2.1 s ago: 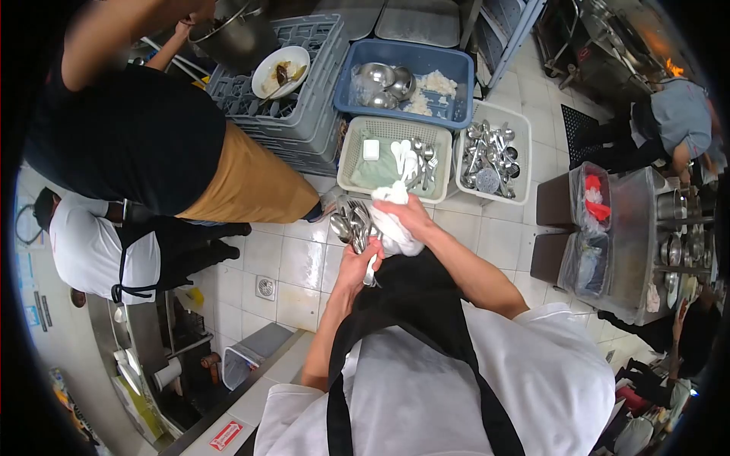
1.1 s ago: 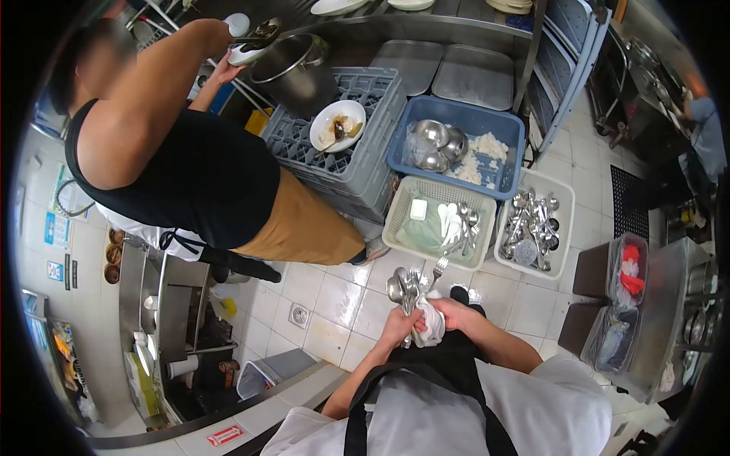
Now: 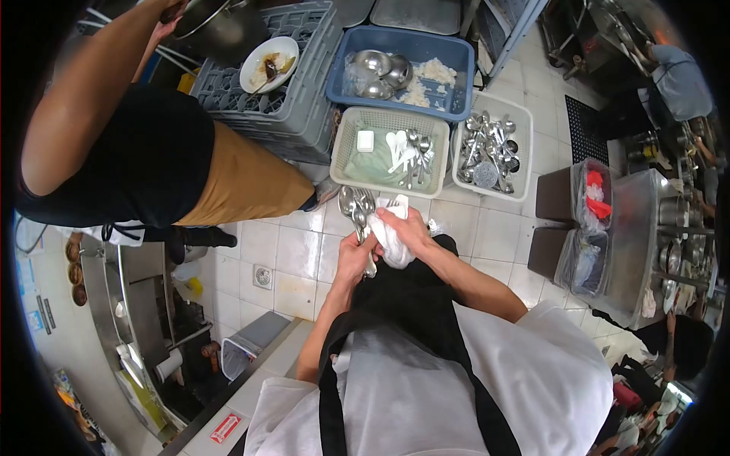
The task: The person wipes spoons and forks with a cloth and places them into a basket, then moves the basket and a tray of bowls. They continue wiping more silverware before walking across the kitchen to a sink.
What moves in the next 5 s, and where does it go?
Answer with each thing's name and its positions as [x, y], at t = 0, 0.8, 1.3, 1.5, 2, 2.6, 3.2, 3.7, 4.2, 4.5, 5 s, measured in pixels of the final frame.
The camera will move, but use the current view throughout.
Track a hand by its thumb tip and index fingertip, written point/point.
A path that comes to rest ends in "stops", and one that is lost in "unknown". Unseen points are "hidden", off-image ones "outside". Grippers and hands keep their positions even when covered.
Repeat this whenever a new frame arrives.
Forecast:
white cloth: [391, 236] [400, 245] [405, 234] [391, 214] [392, 254] [396, 241] [384, 244] [391, 239] [380, 236] [383, 250] [408, 227]
bunch of spoons and forks: [360, 219] [371, 225] [357, 219] [359, 223] [365, 228] [345, 234] [348, 230] [354, 228] [343, 237] [353, 229] [335, 231]
left hand: [376, 235]/[378, 236] [384, 242]/[389, 244] [374, 227]/[376, 230] [381, 231]/[384, 233] [378, 239]/[382, 250] [365, 238]/[367, 240] [367, 239]/[371, 245] [368, 241]/[369, 249] [361, 245]/[368, 250] [371, 247]/[378, 248] [350, 238]/[354, 240]
right hand: [383, 210]/[382, 212] [390, 220]/[383, 230] [393, 208]/[385, 213] [385, 196]/[382, 197] [383, 224]/[376, 235] [383, 218]/[378, 226] [374, 220]/[370, 224] [385, 215]/[381, 211] [377, 211]/[370, 209] [380, 228]/[373, 229] [412, 205]/[407, 205]

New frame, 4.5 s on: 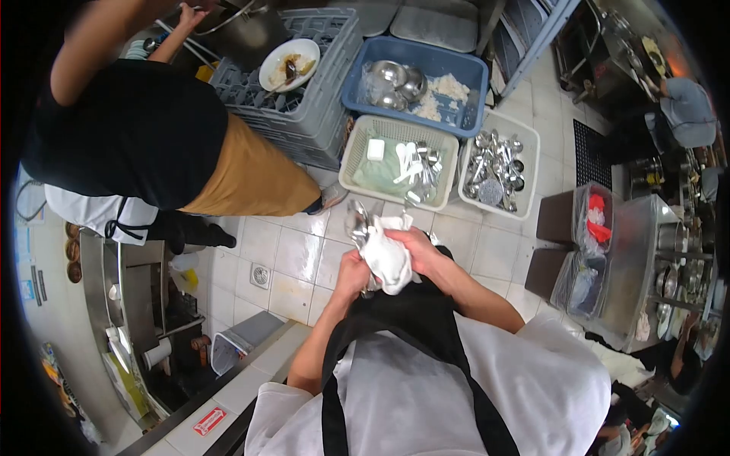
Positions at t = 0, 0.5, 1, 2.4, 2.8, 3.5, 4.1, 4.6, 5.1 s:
white cloth: [388, 254] [412, 236] [386, 240] [404, 238] [447, 224] [401, 241] [428, 234] [410, 243] [411, 231]
bunch of spoons and forks: [359, 231] [342, 233] [340, 227] [368, 223] [357, 237] [366, 223] [362, 226] [389, 213] [389, 216]
left hand: [376, 251]/[382, 252] [356, 241]/[359, 243] [361, 242]/[366, 239] [384, 230]/[388, 240] [365, 242]/[371, 244] [382, 249]/[384, 238] [382, 242]/[381, 244] [401, 245]/[402, 234] [396, 236]/[400, 242]
right hand: [387, 233]/[379, 234] [418, 214]/[413, 214] [389, 216]/[381, 216] [399, 212]/[392, 217] [436, 199]/[431, 201] [408, 217]/[404, 215] [434, 215]/[424, 212] [411, 216]/[406, 215] [412, 208]/[404, 211]

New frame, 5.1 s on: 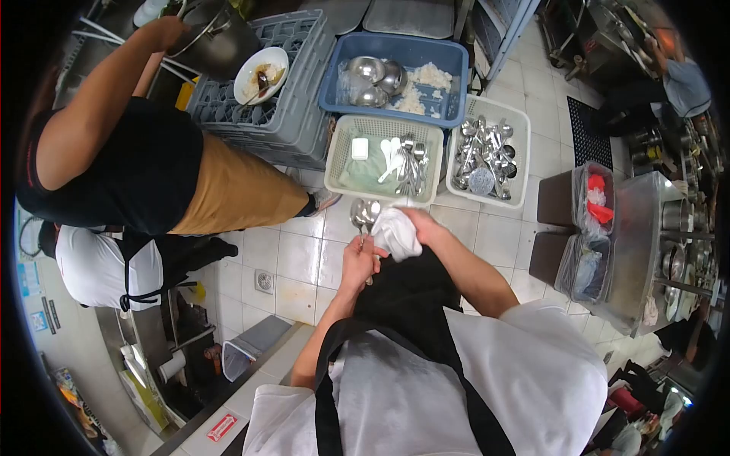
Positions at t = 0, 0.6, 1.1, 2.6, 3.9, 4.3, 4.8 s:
white cloth: [396, 233] [382, 224] [394, 266] [346, 266] [148, 403] [162, 372] [169, 349]
bunch of spoons and forks: [365, 222] [343, 230] [342, 231] [296, 253] [219, 377] [200, 388] [190, 365]
left hand: [374, 242]/[379, 248] [359, 245]/[358, 248] [348, 248]/[346, 253] [307, 258]/[314, 253] [220, 375]/[220, 367] [200, 387]/[199, 382] [188, 366]/[187, 359]
right hand: [394, 209]/[387, 212] [371, 208]/[373, 200] [381, 230]/[395, 223] [329, 251]/[331, 253] [144, 413]/[147, 410] [152, 377]/[158, 376] [156, 332]/[160, 334]

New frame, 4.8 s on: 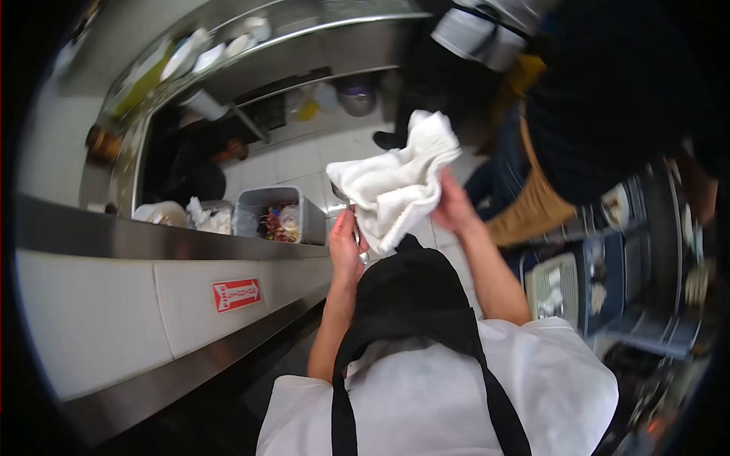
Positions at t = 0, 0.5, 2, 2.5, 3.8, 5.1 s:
white cloth: [394, 185] [514, 303] [578, 373] [539, 365] [549, 411] [547, 427]
bunch of spoons and forks: [352, 217] hidden [593, 362] hidden hidden hidden
left hand: [349, 213]/[359, 206] [492, 311]/[493, 317] [580, 367]/[576, 368] [512, 332]/[504, 330] [572, 375]/[572, 378] [572, 360]/[566, 358]
right hand: [440, 167]/[411, 158] [517, 305]/[518, 286] [585, 367]/[581, 363] [551, 349]/[549, 352] [551, 414]/[549, 406] [551, 428]/[546, 419]

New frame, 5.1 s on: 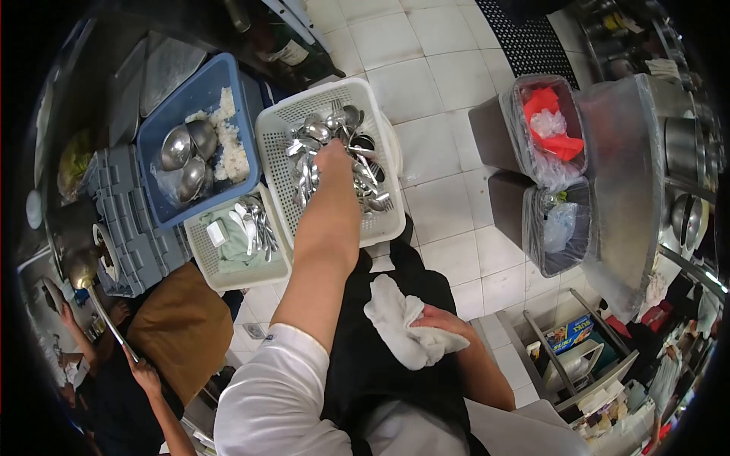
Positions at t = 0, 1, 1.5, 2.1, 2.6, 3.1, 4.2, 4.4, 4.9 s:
white cloth: [408, 325] [364, 320] [309, 398] [264, 415] [261, 391] [272, 370] [253, 379] [266, 360] [248, 385]
bunch of spoons and forks: [335, 135] [355, 363] [292, 401] [245, 421] [247, 390] [252, 389] [238, 384] [238, 380] [241, 390]
left hand: [336, 140]/[335, 152] [371, 353]/[376, 340] [300, 408]/[305, 404] [262, 427]/[266, 428] [265, 397]/[270, 397] [255, 391]/[263, 388] [257, 395]/[265, 395] [252, 389]/[260, 385] [250, 393]/[255, 393]
right hand: [411, 326]/[400, 306] [363, 319]/[355, 308] [297, 392]/[288, 387] [250, 413]/[254, 406] [254, 386]/[257, 395] [253, 361]/[255, 365] [256, 374]/[259, 383] [248, 350]/[250, 362] [238, 386]/[244, 382]

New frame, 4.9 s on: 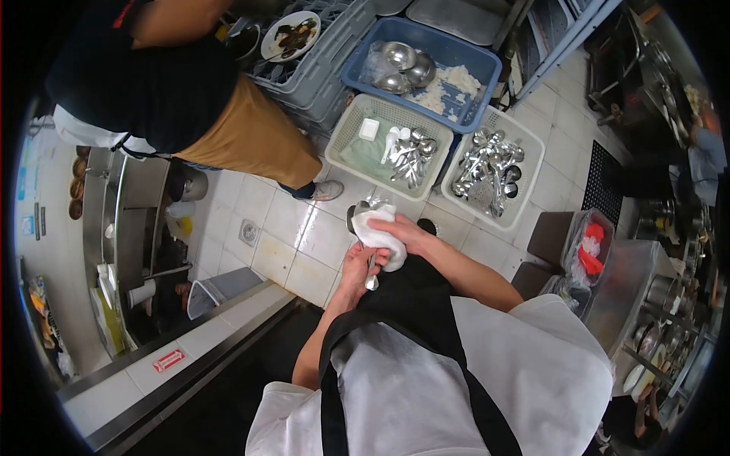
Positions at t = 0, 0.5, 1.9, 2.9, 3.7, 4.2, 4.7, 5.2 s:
white cloth: [380, 234] [400, 214] [383, 221] [384, 206] [403, 198] [418, 218] [401, 223] [497, 230]
bunch of spoons and forks: [364, 234] [363, 231] [362, 221] [337, 219] [367, 232] [405, 238] [415, 185] hidden
left hand: [374, 242]/[378, 246] [375, 248]/[374, 254] [368, 235]/[374, 247] [337, 231]/[342, 227] [356, 245]/[361, 254] [397, 247]/[394, 257] [399, 257]/[398, 251] [374, 271]/[362, 264]
right hand: [373, 226]/[368, 230] [408, 196]/[394, 200] [392, 199]/[376, 202] [386, 186]/[383, 188] [409, 183]/[405, 184] [437, 208]/[424, 205] [399, 211]/[402, 216] [509, 228]/[498, 236]

